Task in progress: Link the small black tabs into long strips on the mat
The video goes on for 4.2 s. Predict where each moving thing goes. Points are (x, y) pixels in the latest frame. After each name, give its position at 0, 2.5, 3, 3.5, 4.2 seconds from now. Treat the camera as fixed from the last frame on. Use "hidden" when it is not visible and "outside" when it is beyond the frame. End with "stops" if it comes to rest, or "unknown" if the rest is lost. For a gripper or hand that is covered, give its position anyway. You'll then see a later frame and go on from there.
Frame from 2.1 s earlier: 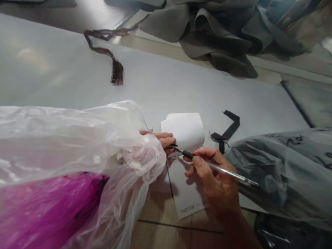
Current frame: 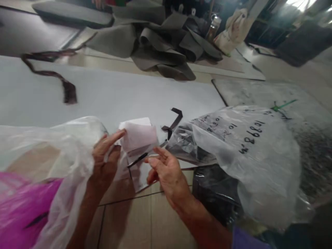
black and clear pen: (145, 155) hidden hidden hidden (192, 178)

